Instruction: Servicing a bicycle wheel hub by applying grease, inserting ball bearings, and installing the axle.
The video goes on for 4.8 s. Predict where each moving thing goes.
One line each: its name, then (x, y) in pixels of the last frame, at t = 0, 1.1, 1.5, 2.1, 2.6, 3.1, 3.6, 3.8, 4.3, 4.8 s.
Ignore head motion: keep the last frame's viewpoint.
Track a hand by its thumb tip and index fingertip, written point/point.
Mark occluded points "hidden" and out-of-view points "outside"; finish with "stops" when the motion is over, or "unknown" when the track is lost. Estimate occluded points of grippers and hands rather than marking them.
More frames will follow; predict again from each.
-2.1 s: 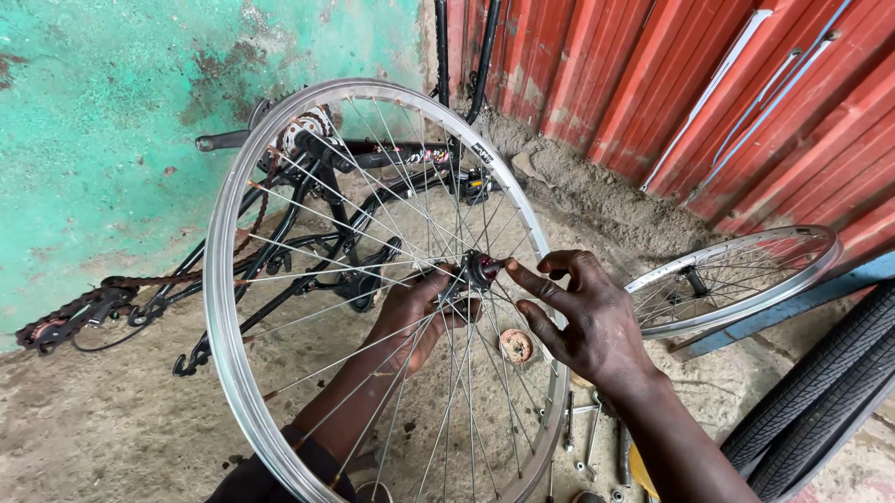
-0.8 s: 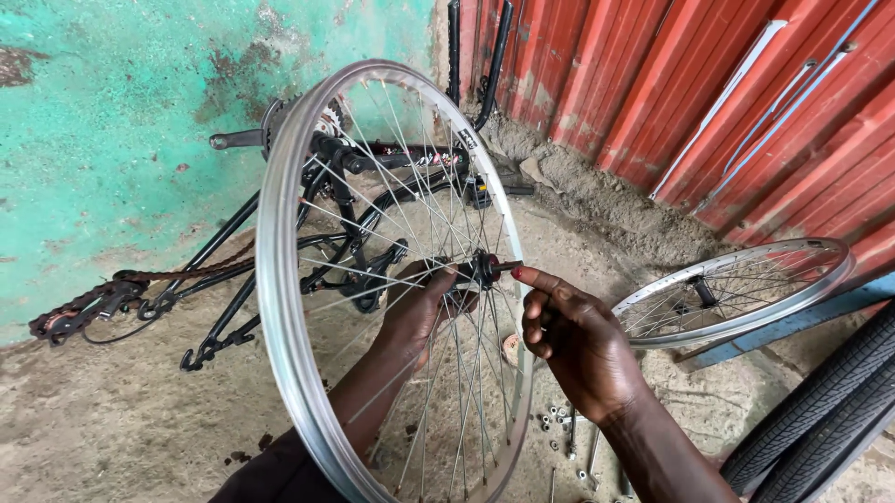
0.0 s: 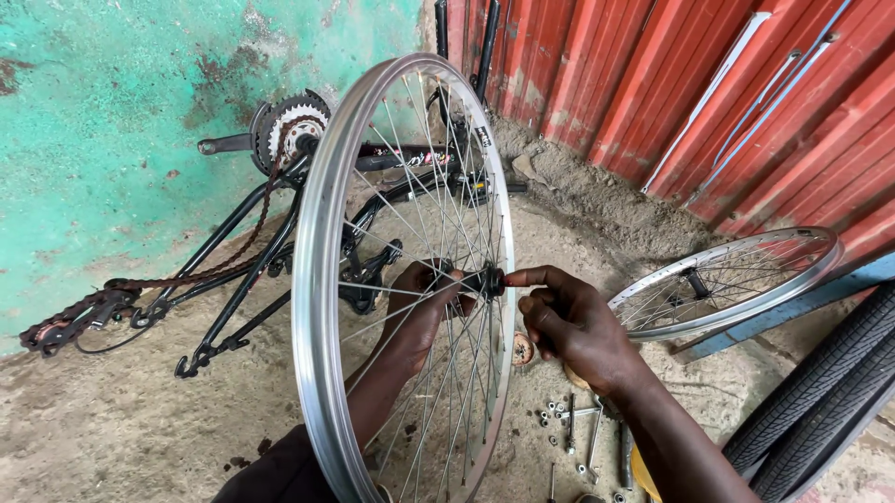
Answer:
silver spoked bicycle wheel: (408, 284) (399, 272) (423, 282) (410, 281) (417, 282) (425, 271) (466, 284) (504, 299) (555, 308) (500, 299)
left hand: (457, 273)/(450, 274) (445, 268)/(438, 267) (472, 295)/(465, 295) (456, 274)/(450, 272) (466, 265)/(463, 272) (457, 264)/(458, 270) (509, 282)/(511, 287) (526, 300)/(528, 296) (563, 299)/(565, 298) (534, 287)/(533, 286)
right hand: (530, 305)/(512, 285) (497, 321)/(488, 272) (517, 300)/(558, 232) (489, 341)/(519, 256) (490, 324)/(521, 243) (563, 276)/(571, 235) (678, 353)/(663, 331) (666, 453)/(661, 452) outside outside

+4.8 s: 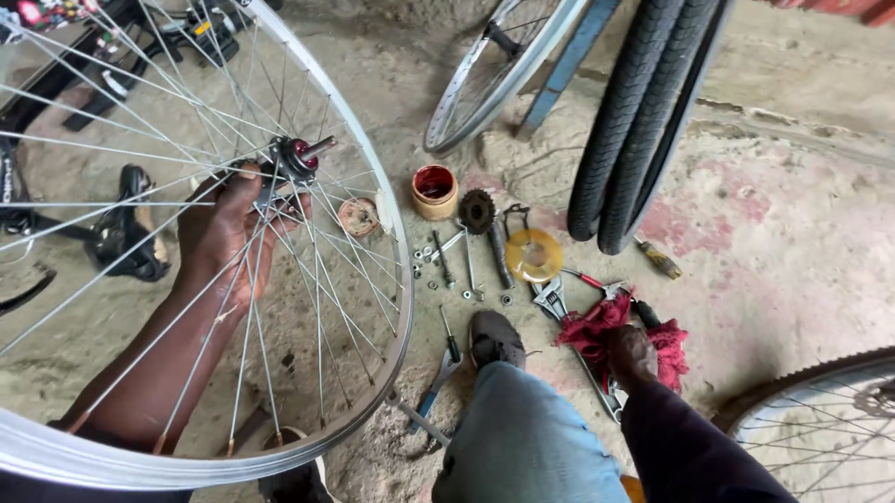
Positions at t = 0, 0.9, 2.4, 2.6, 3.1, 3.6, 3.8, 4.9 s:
silver spoked bicycle wheel: (217, 217) (102, 235) outside outside outside outside outside outside
red rag: (624, 342) (642, 351) hidden hidden hidden hidden hidden hidden
small metal axle cone nut: hidden hidden (21, 193) (5, 198) (55, 212) (115, 210) (133, 205) (113, 132)
left hand: (256, 170)/(260, 168) (201, 188)/(190, 199) outside outside outside outside outside outside/(33, 197)
right hand: (594, 334)/(604, 348) (504, 288)/(519, 281) (37, 226)/(5, 157) (20, 234)/outside (41, 206)/(57, 204) (66, 162)/(163, 252) (89, 136)/(203, 267) (12, 245)/(60, 244)

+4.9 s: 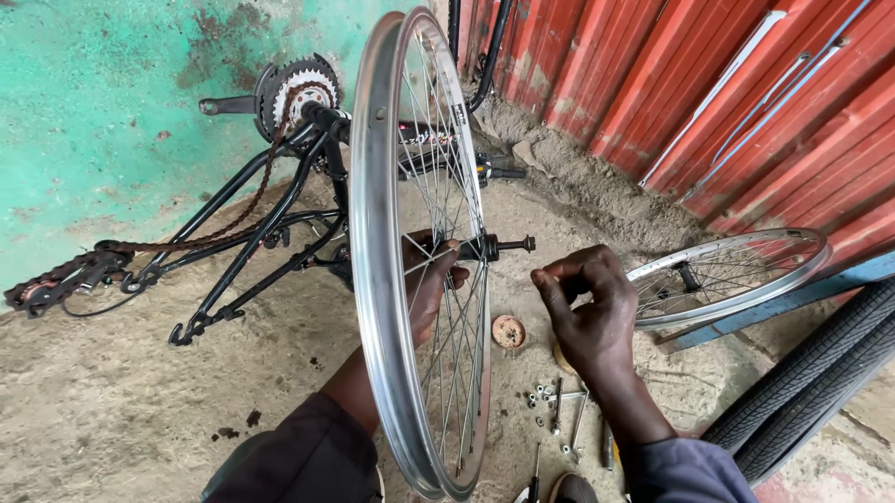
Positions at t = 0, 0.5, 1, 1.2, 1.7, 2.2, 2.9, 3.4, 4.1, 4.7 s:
silver spoked bicycle wheel: (422, 251) (423, 247) (418, 245) (412, 240) (415, 241) (403, 238) (412, 254) (437, 264) (451, 261) (447, 261)
small metal axle cone nut: (530, 243) (526, 239) (520, 236) (514, 231) (517, 233) (504, 224) (504, 230) (540, 267) stops
left hand: (455, 249)/(460, 243) (447, 246)/(440, 237) (446, 241)/(449, 246) (440, 240)/(444, 239) (445, 241)/(446, 237) (437, 243)/(420, 241) (434, 246)/(421, 246) (457, 263)/(453, 265) (431, 293)/(429, 293) (424, 302)/(422, 301)
right hand: (537, 277)/(549, 285) (467, 351)/(473, 328) (455, 350)/(463, 315) (460, 352)/(467, 312) (433, 358)/(438, 351) (496, 317)/(499, 310) (527, 296)/(525, 287) (537, 285)/(541, 260) (550, 267)/(539, 288) (537, 282)/(543, 284)

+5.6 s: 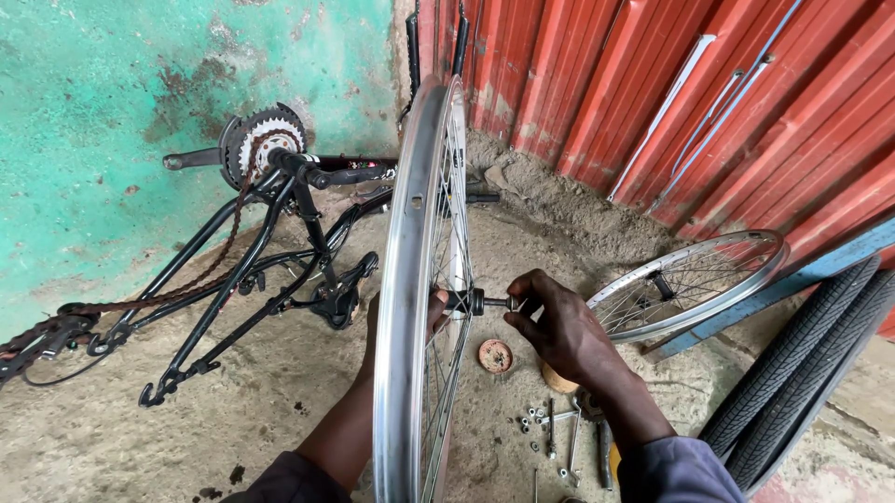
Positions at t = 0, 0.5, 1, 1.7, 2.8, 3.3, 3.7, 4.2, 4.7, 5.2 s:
silver spoked bicycle wheel: (424, 296) (424, 289) (422, 293) (426, 293) (414, 295) (400, 308) (397, 318) stops
left hand: (410, 343)/(407, 341) (412, 349)/(409, 347) (416, 350)/(412, 348) (415, 349)/(411, 347) (445, 292)/(436, 294) (431, 296)/(430, 309) (439, 295)/(443, 308) (432, 299)/(432, 310) (445, 304)/(400, 300) (442, 304)/(431, 321)
right hand: (507, 324)/(516, 300) (519, 292)/(520, 309) (505, 318)/(518, 293) (506, 319)/(518, 293) (504, 315)/(508, 299) (506, 315)/(509, 294) (460, 338)/(491, 286) (496, 289)/(501, 312) (483, 292)/(486, 318) (481, 296)/(485, 321)

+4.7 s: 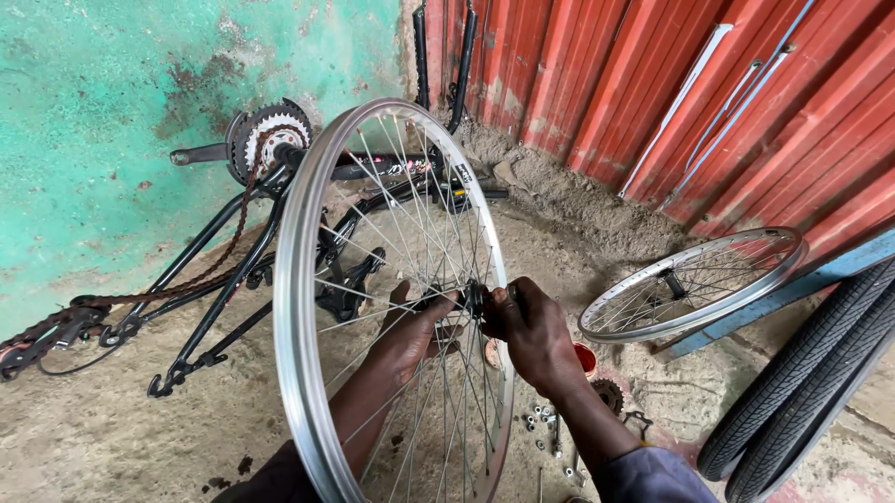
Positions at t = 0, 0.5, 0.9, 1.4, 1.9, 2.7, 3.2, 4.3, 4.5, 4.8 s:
silver spoked bicycle wheel: (400, 305) (404, 309) (405, 299) (417, 298) (417, 298) (417, 293) (416, 293) (433, 293) (431, 290) (425, 290)
left hand: (451, 298)/(406, 293) (447, 298)/(436, 315) (440, 295)/(433, 306) (442, 281)/(425, 282) (438, 281)/(425, 277) (443, 286)/(434, 276) (440, 289)/(427, 284) (399, 335)/(391, 327) (398, 337)/(390, 329) (404, 339)/(398, 330)
right hand: (488, 287)/(491, 313) (486, 291)/(490, 316) (497, 299)/(505, 314) (520, 292)/(513, 328) (498, 329)/(518, 302) (509, 295)/(514, 324) (504, 338)/(517, 302) (503, 349)/(512, 311) (505, 332)/(516, 293) (506, 329)/(516, 292)

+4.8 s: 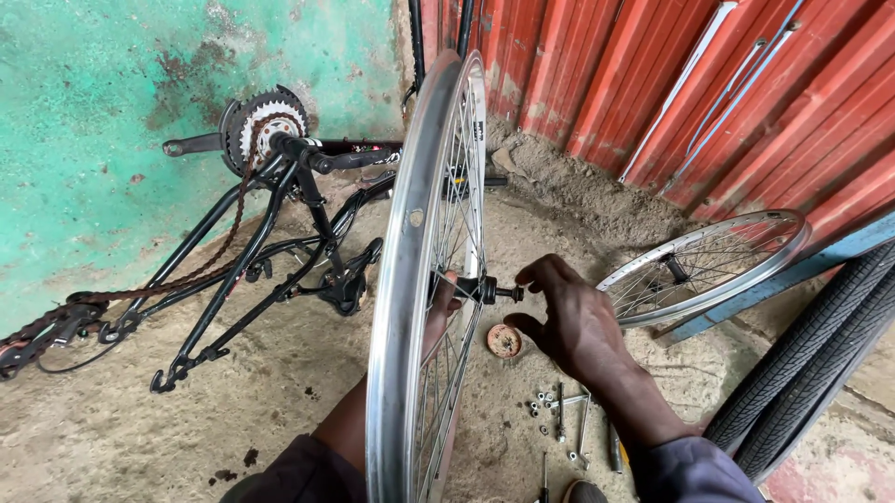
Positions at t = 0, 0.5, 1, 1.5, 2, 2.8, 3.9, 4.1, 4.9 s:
left hand: (409, 333)/(401, 325) (411, 335)/(404, 325) (410, 337)/(404, 328) (413, 339)/(408, 331) (419, 342)/(415, 333) (419, 345)/(416, 335) (413, 342)/(411, 332) (411, 341)/(410, 331) (430, 303)/(429, 292)
right hand: (513, 322)/(522, 283) (511, 329)/(516, 293) (514, 328)/(518, 294) (509, 323)/(523, 287) (510, 329)/(518, 299) (504, 324)/(515, 291) (507, 327)/(515, 293) (506, 331)/(513, 302) (506, 321)/(521, 293)

